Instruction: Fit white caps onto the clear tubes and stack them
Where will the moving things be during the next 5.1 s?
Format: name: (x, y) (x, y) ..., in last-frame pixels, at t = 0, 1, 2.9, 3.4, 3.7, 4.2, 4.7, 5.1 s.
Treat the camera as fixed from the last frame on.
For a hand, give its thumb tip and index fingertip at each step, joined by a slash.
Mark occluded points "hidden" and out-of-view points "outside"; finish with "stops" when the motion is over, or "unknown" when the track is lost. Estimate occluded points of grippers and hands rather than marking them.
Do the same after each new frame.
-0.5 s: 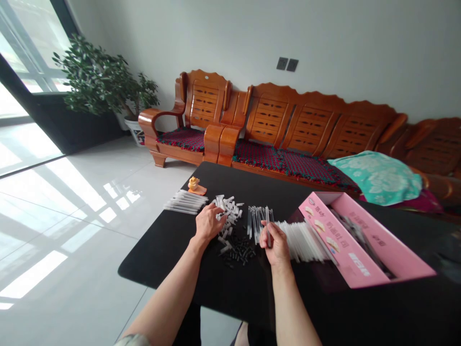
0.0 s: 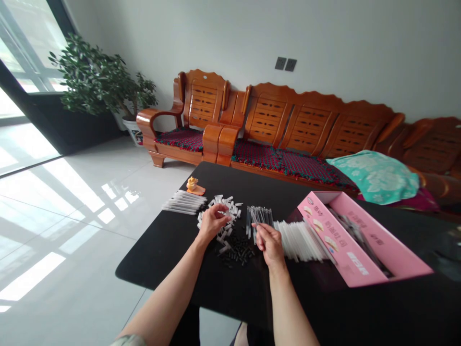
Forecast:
clear pen tube: (262, 227) (243, 228) (187, 193) (191, 193) hidden hidden hidden hidden
clear pen tube: hidden hidden hidden hidden hidden (281, 237) (276, 219) (277, 226)
white pen cap: (223, 213) (232, 218) hidden hidden hidden hidden hidden hidden
left hand: (232, 217)/(228, 212) (236, 217)/(235, 212) (179, 184)/(178, 186) (180, 183)/(181, 185) (208, 196)/(210, 195) (217, 208)/(220, 207) (231, 216)/(234, 217) (249, 231)/(251, 229)
right hand: (259, 226)/(254, 225) (246, 234)/(243, 230) (255, 229)/(251, 227) (255, 228)/(252, 228) (287, 226)/(279, 226) (278, 240)/(281, 244) (270, 222)/(270, 224) (273, 226)/(272, 231)

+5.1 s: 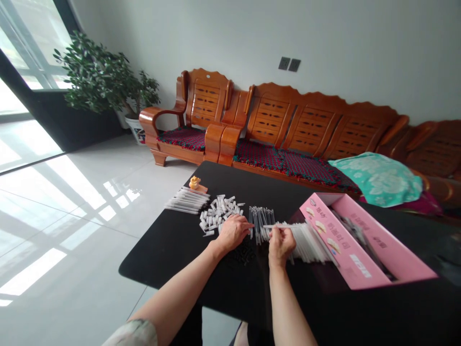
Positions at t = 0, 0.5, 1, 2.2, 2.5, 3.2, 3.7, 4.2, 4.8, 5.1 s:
clear pen tube: (279, 227) (277, 226) (277, 225) (283, 224) (282, 224) (264, 226) (274, 225) (273, 226) (270, 224) (267, 223)
left hand: (251, 231)/(253, 230) (251, 235)/(248, 231) (247, 233)/(247, 228) (236, 220)/(238, 220) (237, 221)/(239, 221) (248, 226)/(247, 220) (237, 226)/(240, 226) (238, 226)/(240, 226) (241, 219)/(243, 220) (242, 217)/(241, 218)
right hand: (275, 227)/(274, 231) (273, 226)/(272, 229) (273, 225)/(272, 228) (279, 223)/(279, 223) (280, 223)/(278, 223) (263, 228)/(262, 226) (271, 227)/(271, 224) (271, 227)/(270, 224) (269, 226)/(268, 223) (266, 226)/(265, 224)

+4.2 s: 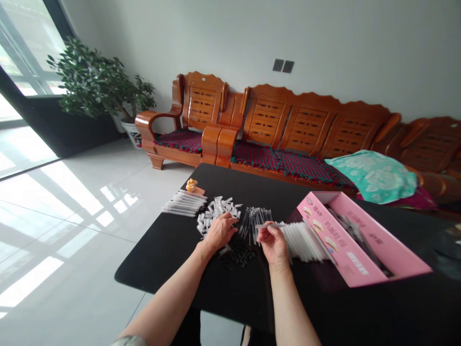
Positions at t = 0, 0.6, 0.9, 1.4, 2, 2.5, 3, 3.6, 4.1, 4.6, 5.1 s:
clear pen tube: (270, 226) (267, 224) (264, 224) (260, 224) stops
left hand: (235, 228)/(238, 227) (238, 220)/(240, 222) (239, 218)/(238, 220) (242, 224)/(242, 223) (242, 223)/(242, 225) (243, 225)/(241, 225) (244, 225)/(244, 220) (242, 223)/(239, 230) (241, 221)/(242, 228) (245, 227)/(241, 229) (242, 222)/(239, 231)
right hand: (268, 228)/(267, 225) (266, 226)/(265, 224) (263, 226)/(262, 224) (259, 226)/(257, 224) (257, 226)/(256, 225) stops

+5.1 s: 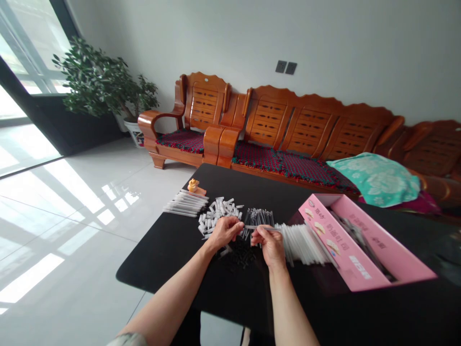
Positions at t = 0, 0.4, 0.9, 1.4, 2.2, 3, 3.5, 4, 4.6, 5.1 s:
white pen cap: hidden hidden hidden hidden hidden hidden hidden (218, 212) (229, 214) (240, 221)
left hand: (243, 223)/(240, 232) (244, 225)/(242, 227) (246, 227)/(243, 228) (245, 227)/(241, 229) (244, 225)/(241, 232) (218, 209)/(219, 208) (219, 212)/(223, 206) (223, 215)/(222, 214) (231, 212)/(236, 213) (241, 225)/(245, 221)
right hand: (259, 227)/(258, 230) (260, 227)/(258, 229) (260, 227)/(258, 229) (259, 228)/(258, 229) (260, 227)/(258, 231) (264, 228)/(263, 227) (260, 230)/(262, 214) (259, 230)/(255, 229) (264, 227)/(261, 224) (264, 226)/(260, 222)

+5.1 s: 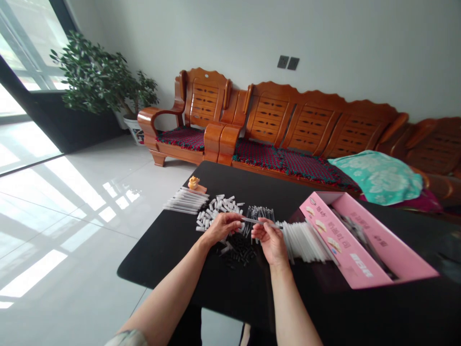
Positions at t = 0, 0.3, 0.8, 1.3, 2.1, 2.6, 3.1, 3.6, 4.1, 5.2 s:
clear pen tube: (259, 222) (259, 221) (258, 223) (257, 224) (258, 226) (252, 221) (216, 204) (190, 192) hidden hidden
left hand: (242, 223)/(246, 219) (238, 215)/(242, 213) (237, 214)/(235, 212) (239, 216)/(236, 215) (251, 227)/(250, 227) (243, 218)/(246, 218) unknown
right hand: (265, 224)/(261, 219) (267, 224)/(263, 220) (265, 225)/(261, 221) (264, 225)/(259, 221) (268, 224)/(264, 224) (268, 223)/(263, 220) (266, 224)/(261, 216) (266, 225)/(261, 217) (266, 225)/(260, 218) (278, 232)/(282, 237)

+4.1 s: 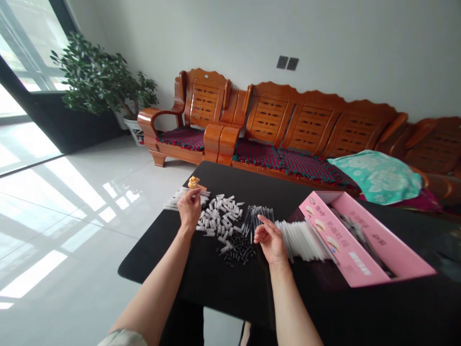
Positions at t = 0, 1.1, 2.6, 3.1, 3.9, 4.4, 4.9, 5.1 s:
clear pen tube: hidden (280, 240) (278, 219) (280, 220) (275, 221) stops
left hand: (198, 194)/(201, 191) (233, 219)/(236, 218) (238, 218)/(240, 217) (238, 217)/(239, 218) (246, 222)/(244, 220) (229, 206)/(229, 206) (242, 239)/(249, 237) (241, 240)/(248, 239)
right hand: (265, 224)/(260, 217) (277, 231)/(281, 236) (281, 220)/(279, 219) (284, 220)/(282, 219) (275, 220)/(272, 220) (281, 222)/(280, 221) (278, 222)/(276, 220) (278, 222)/(276, 221)

